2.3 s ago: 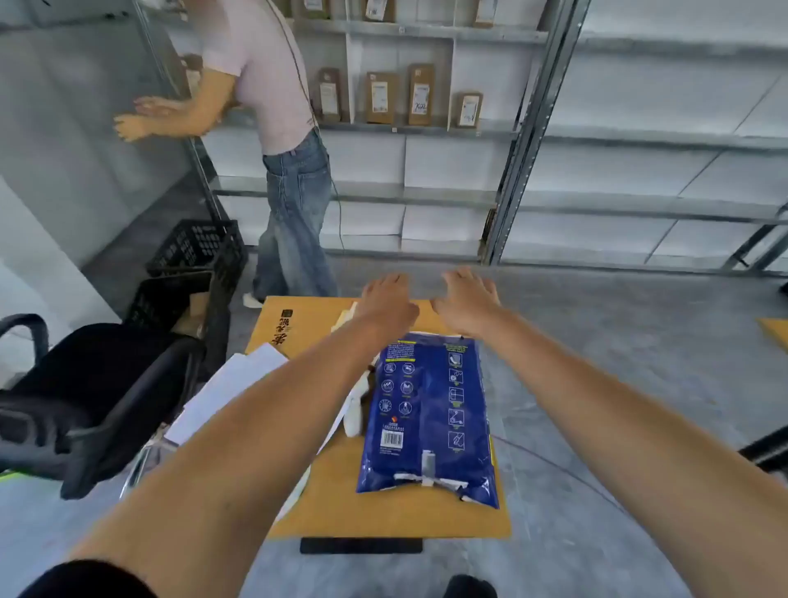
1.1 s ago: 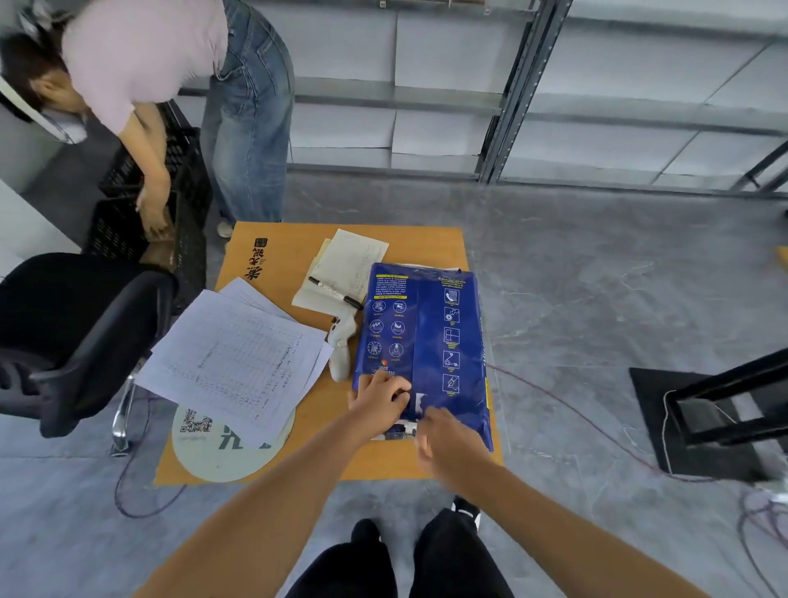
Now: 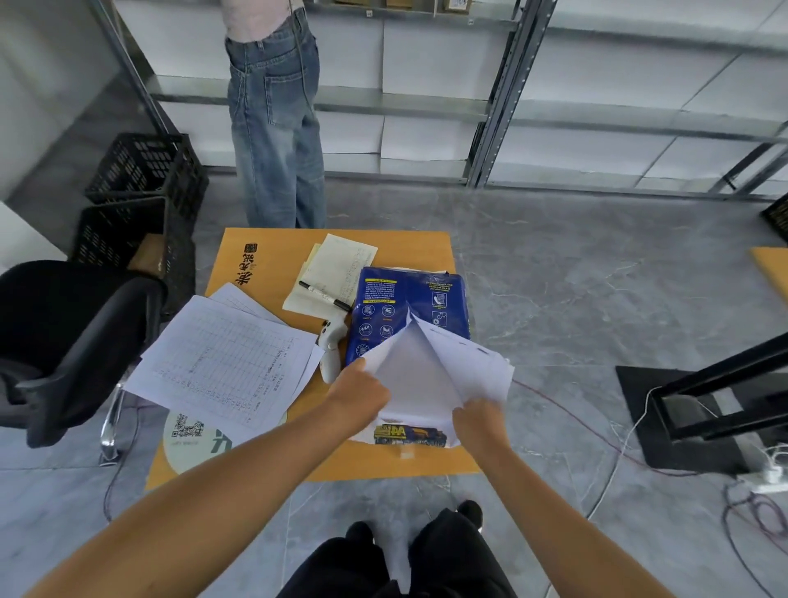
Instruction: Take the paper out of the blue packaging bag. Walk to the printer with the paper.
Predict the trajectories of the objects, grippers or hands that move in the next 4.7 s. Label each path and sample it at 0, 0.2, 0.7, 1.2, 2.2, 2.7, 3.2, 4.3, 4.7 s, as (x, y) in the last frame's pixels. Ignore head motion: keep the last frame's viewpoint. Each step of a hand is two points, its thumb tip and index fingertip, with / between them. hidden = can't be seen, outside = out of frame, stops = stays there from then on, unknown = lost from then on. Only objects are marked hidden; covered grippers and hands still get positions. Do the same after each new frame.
stack of blank white paper: (412, 376) (412, 376) (412, 376) (413, 384) (409, 405) (409, 464) outside hidden hidden
left hand: (364, 395)/(364, 401) (339, 394)/(346, 391) (342, 405)/(348, 403) (332, 422)/(340, 435) (380, 409)/(372, 408) (390, 496)/(379, 472) outside unknown
right hand: (465, 417)/(461, 424) (474, 409)/(474, 414) (462, 399)/(467, 400) (461, 429)/(462, 409) (443, 399)/(442, 412) (449, 463)/(450, 446) outside unknown

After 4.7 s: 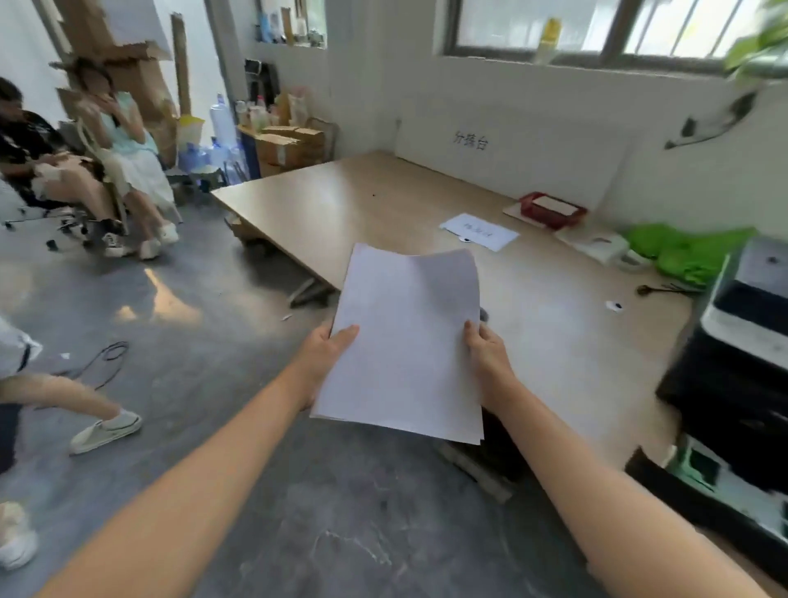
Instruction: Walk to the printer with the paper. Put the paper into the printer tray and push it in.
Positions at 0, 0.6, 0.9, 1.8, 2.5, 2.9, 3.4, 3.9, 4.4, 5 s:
stack of blank white paper: (406, 339) outside outside (779, 495) (781, 483) (772, 484) (775, 484) (775, 484) (775, 484) (787, 453)
black printer paper tray: (712, 499) (712, 499) (712, 499) (712, 499) (712, 499) (712, 499) (712, 499) (712, 499) (712, 499) (749, 484)
left hand: (357, 330)/(363, 327) outside (765, 451)/(761, 459) (723, 443)/(723, 442) (729, 443)/(716, 423) (728, 506)/(721, 454) (705, 462)/(702, 442) (696, 473)/(681, 459) (782, 524)/(719, 467) (772, 467)/(765, 462)
right hand: (467, 324)/(452, 328) outside outside outside outside/(786, 508) (782, 537)/(786, 506) outside outside outside outside

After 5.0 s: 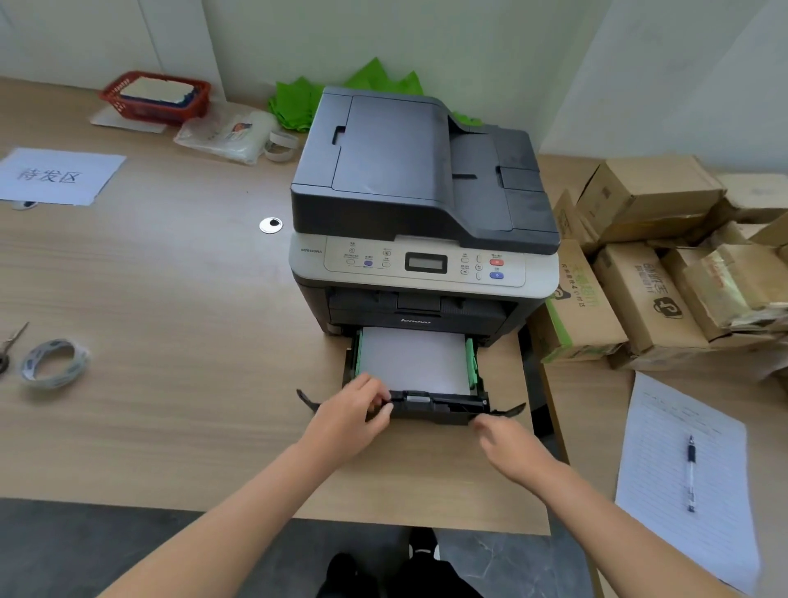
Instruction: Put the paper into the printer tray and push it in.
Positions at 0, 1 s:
black printer paper tray: (415, 372) (414, 335)
left hand: (387, 408)/(384, 401) (368, 343)/(360, 336)
right hand: (485, 434)/(470, 420) (471, 352)/(464, 345)

